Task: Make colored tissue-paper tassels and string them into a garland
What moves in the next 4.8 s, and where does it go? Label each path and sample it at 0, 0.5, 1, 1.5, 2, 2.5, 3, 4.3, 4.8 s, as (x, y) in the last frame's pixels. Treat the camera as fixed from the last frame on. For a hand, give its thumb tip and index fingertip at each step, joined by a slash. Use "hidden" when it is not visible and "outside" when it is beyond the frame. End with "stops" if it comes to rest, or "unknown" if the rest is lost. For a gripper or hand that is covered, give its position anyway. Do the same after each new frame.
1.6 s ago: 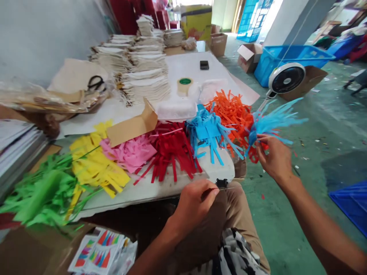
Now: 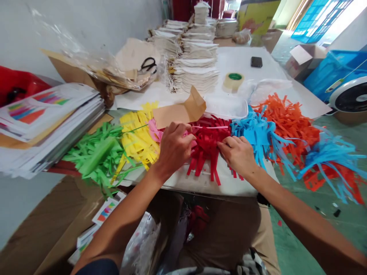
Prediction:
red fringed tissue sheet (tassel): hidden (209, 142) (207, 138) (206, 133) (209, 133) (284, 138) hidden outside (284, 203)
left hand: (189, 138)/(196, 140) (191, 143)/(199, 143) (195, 138)/(204, 129) (196, 131)/(204, 128) (208, 136)/(210, 132) (201, 134)/(203, 137) (310, 242)/(296, 204) outside (266, 211)/(253, 211)
right hand: (220, 145)/(219, 148) (221, 135)/(222, 138) (220, 133)/(220, 134) (218, 131)/(217, 132) (220, 132)/(219, 134) (312, 137)/(318, 132) unknown

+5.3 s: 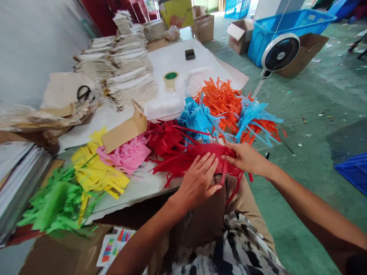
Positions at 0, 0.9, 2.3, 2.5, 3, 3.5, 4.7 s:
red fringed tissue sheet (tassel): (204, 159) (211, 164) (214, 160) (214, 161) (213, 167) (215, 165) (212, 165)
left hand: (219, 185)/(219, 162) (201, 173)/(201, 175) (210, 173)/(215, 167) (206, 176)/(214, 170) (199, 182)/(206, 176) (204, 173)/(204, 173) (198, 163)/(189, 168)
right hand: (226, 155)/(227, 155) (225, 166)/(223, 166) (231, 177)/(220, 166) (227, 180)/(220, 169) (231, 177)/(223, 170) (231, 168)/(230, 167) (229, 175)/(221, 164)

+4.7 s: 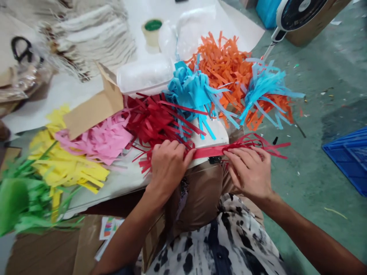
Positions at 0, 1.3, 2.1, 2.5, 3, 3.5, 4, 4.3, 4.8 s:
red fringed tissue sheet (tassel): (209, 152) (200, 152) (212, 159) (211, 159) (219, 155) (208, 159) (217, 158) (218, 160) (216, 162)
left hand: (191, 150)/(181, 156) (181, 162)/(183, 158) (199, 165)/(198, 166) (197, 162)/(194, 165) (206, 165)/(216, 160) (191, 173)/(200, 168) (209, 165)/(213, 161) (207, 169)/(212, 165) (207, 168)/(210, 170)
right hand: (228, 163)/(220, 152) (227, 161)/(222, 154) (226, 156)/(230, 155) (224, 153)/(231, 155) (236, 154)/(228, 152) (230, 163)/(221, 159) (230, 163)/(225, 160) stops

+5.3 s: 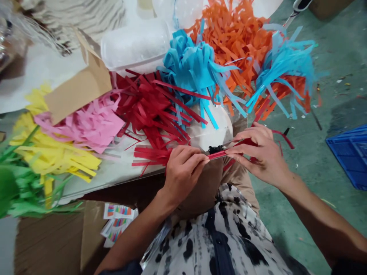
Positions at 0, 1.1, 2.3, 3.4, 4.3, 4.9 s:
red fringed tissue sheet (tassel): (217, 155) (210, 155) (214, 156) (218, 175) (150, 179) (144, 174)
left hand: (206, 160)/(206, 160) (197, 155)/(194, 159) (200, 166)/(213, 158) (226, 162)/(214, 162) (158, 145)/(159, 151) (149, 154)/(151, 159)
right hand: (231, 154)/(228, 153) (228, 150)/(232, 151) (226, 159)/(215, 157) (219, 143)/(217, 151) (143, 134)/(145, 126) (144, 54)/(146, 50)

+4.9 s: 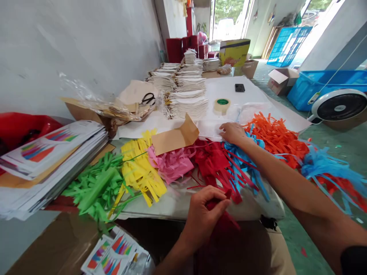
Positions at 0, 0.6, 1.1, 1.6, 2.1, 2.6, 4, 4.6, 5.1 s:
red fringed tissue sheet (tassel): (221, 216) (217, 225) (222, 210) (233, 222) (239, 227) (244, 233) (306, 151) (309, 153) (309, 153)
left hand: (230, 200)/(227, 204) (223, 203)/(220, 195) (232, 207)/(233, 208) (250, 223)/(255, 221) (256, 228)/(260, 229) (258, 228)/(259, 224) (273, 248)/(279, 257) (220, 190)/(222, 190) (220, 170)/(221, 171)
right hand: (219, 132)/(219, 130) (220, 129)/(222, 129) (241, 204)/(240, 207) (258, 221)/(259, 223) (265, 230)/(258, 229) (270, 222)/(265, 220) (304, 178)/(300, 174) outside (237, 171)/(239, 175)

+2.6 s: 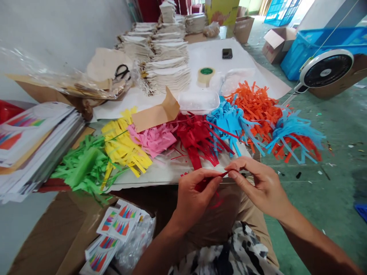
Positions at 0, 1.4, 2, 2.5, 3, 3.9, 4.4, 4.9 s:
red fringed tissue sheet (tassel): (215, 186) (278, 116) stops
red fringed tissue sheet (tassel): hidden hidden hidden hidden (190, 135) (188, 140) (190, 136) (228, 143)
left hand: (221, 179)/(223, 176) (237, 193)/(241, 198) (198, 157)/(200, 157) (199, 140)/(201, 142) (169, 126)/(164, 119) (177, 142)/(180, 139) (176, 140)/(180, 142) (230, 169)/(219, 150)
right hand: (230, 173)/(227, 172) (270, 140)/(268, 137) (226, 209)/(219, 210) (208, 137)/(211, 141) (200, 142)/(197, 137) (187, 139)/(186, 141) (193, 137)/(189, 138) (248, 153)/(251, 151)

